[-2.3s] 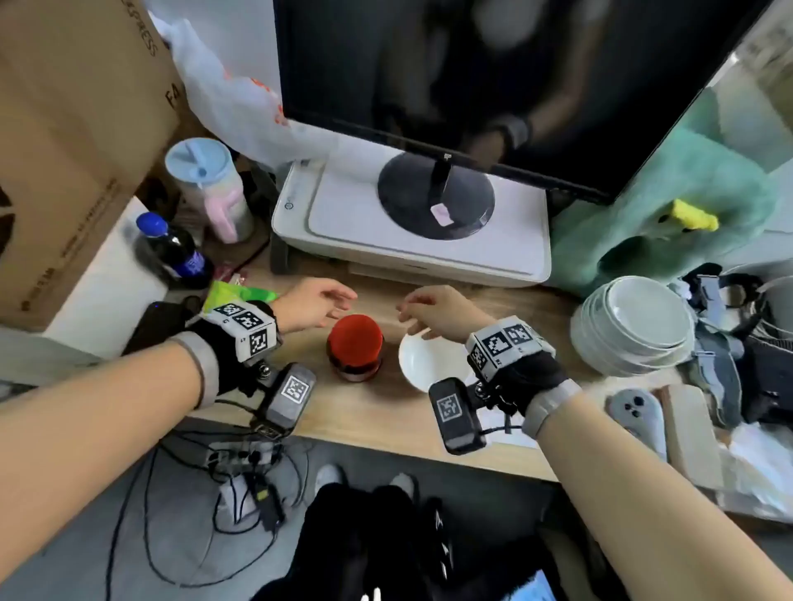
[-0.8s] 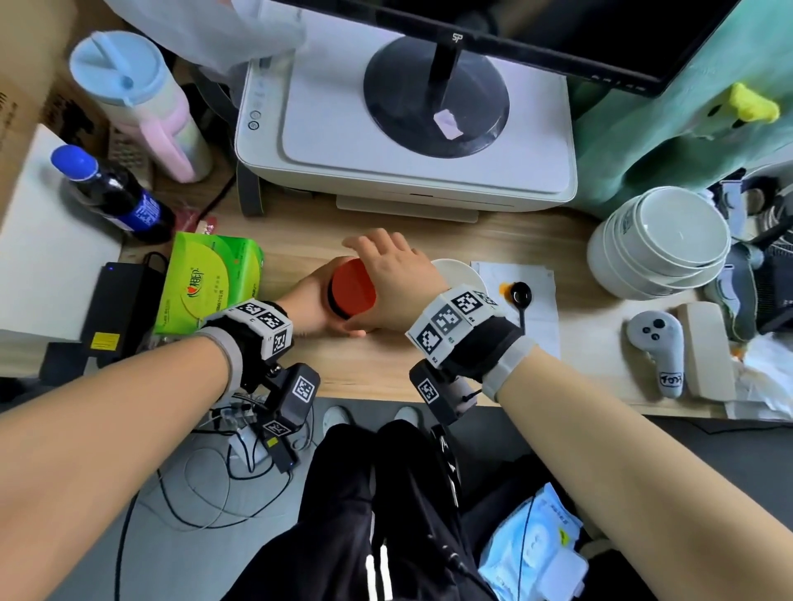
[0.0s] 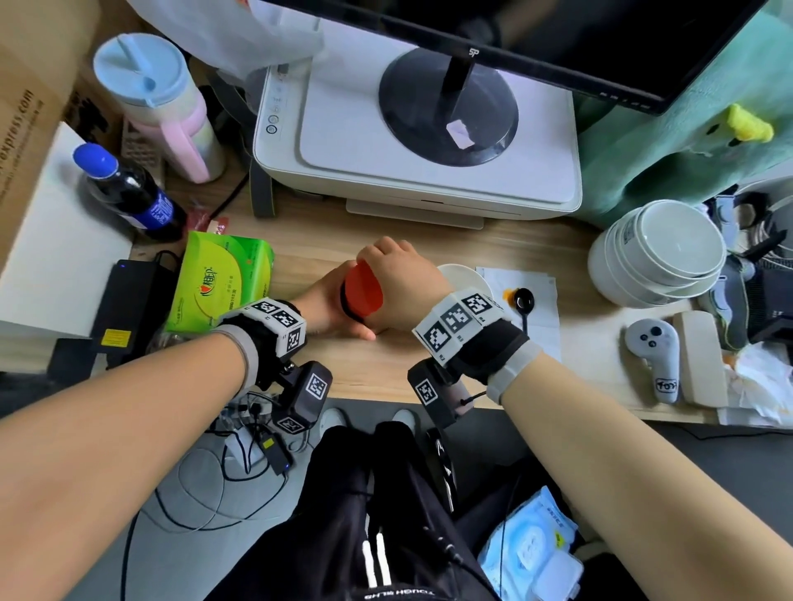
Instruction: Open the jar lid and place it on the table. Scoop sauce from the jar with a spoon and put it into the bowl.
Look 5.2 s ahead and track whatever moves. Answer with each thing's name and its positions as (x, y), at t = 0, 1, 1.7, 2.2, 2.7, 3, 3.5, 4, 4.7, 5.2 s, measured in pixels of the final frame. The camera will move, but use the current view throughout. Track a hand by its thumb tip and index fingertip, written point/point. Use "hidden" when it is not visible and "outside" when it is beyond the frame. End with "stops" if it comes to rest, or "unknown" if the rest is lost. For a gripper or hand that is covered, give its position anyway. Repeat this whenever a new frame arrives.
red jar lid: (367, 289) (549, 273) (514, 239) (517, 246) stops
glass sauce jar: (351, 306) (381, 285) (386, 281) (383, 285) (384, 286) (380, 288) (388, 293) stops
black spoon: (524, 312) (524, 312) (524, 312) (524, 312) (525, 320) (544, 317) (449, 281) (418, 283) (426, 291) (429, 291)
left hand: (376, 339)/(369, 275) (379, 329)/(370, 260) (388, 328)/(376, 261) (382, 327)/(368, 261) (387, 324)/(366, 257) (386, 322)/(366, 258) (387, 325)/(379, 263) (392, 327)/(384, 265) (388, 330)/(382, 264) (385, 331)/(381, 266)
right hand: (367, 315)/(361, 262) (559, 247)/(537, 271) (496, 257)/(523, 229) (535, 305)/(539, 316) (528, 349)/(523, 354) (530, 341)/(536, 348) (480, 289)/(478, 289) (442, 284)/(438, 283) (452, 267)/(448, 285) (461, 276)/(445, 292)

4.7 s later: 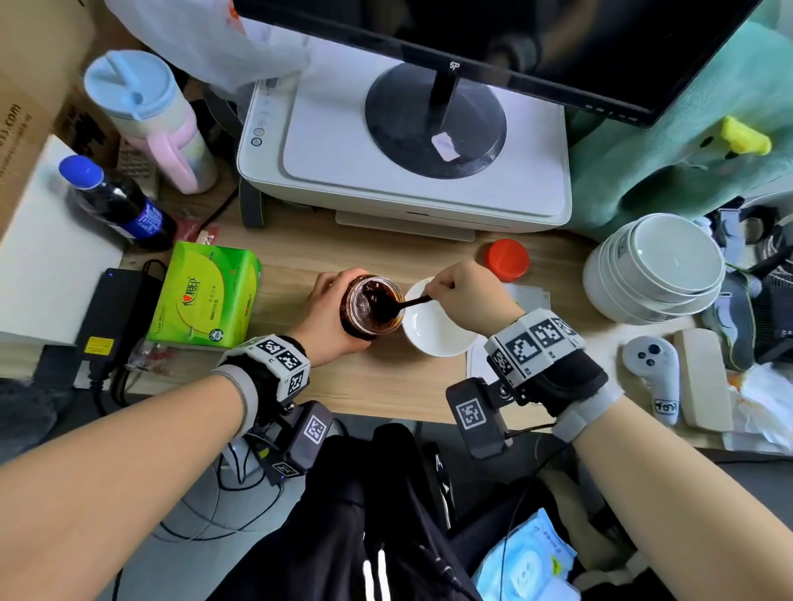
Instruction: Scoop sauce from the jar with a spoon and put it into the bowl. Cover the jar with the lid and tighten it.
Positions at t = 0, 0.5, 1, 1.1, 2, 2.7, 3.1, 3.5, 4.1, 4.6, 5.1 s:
black spoon: (408, 304) (411, 303) (417, 299) (416, 297) (465, 327) (478, 320) (542, 320) (527, 335) (512, 317) stops
right hand: (434, 280)/(431, 298) (443, 289)/(428, 305) (452, 298)/(434, 307) (450, 300)/(435, 306) (497, 327)/(483, 328) (509, 328)/(498, 339) (551, 342)/(553, 356) (534, 356)/(528, 366) (529, 365)/(517, 371) (518, 295)/(516, 293) (488, 274)/(511, 244)

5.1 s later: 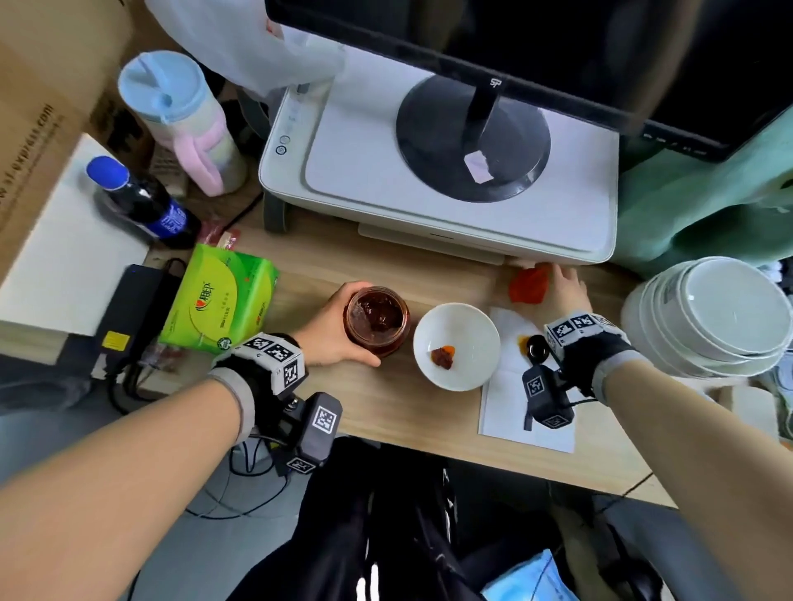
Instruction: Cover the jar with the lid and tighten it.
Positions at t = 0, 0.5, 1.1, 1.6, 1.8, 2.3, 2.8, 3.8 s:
red jar lid: (529, 285) (429, 312) (369, 325) stops
glass sauce jar: (377, 321) (374, 325) (359, 338) (353, 334) (357, 341) (357, 338) stops
right hand: (513, 302)/(542, 271) (420, 342)/(440, 273) (372, 346)/(355, 288) (362, 359)/(365, 285) (381, 348)/(348, 289) (380, 345)/(357, 289) (376, 350)/(352, 286) (365, 353)/(366, 286)

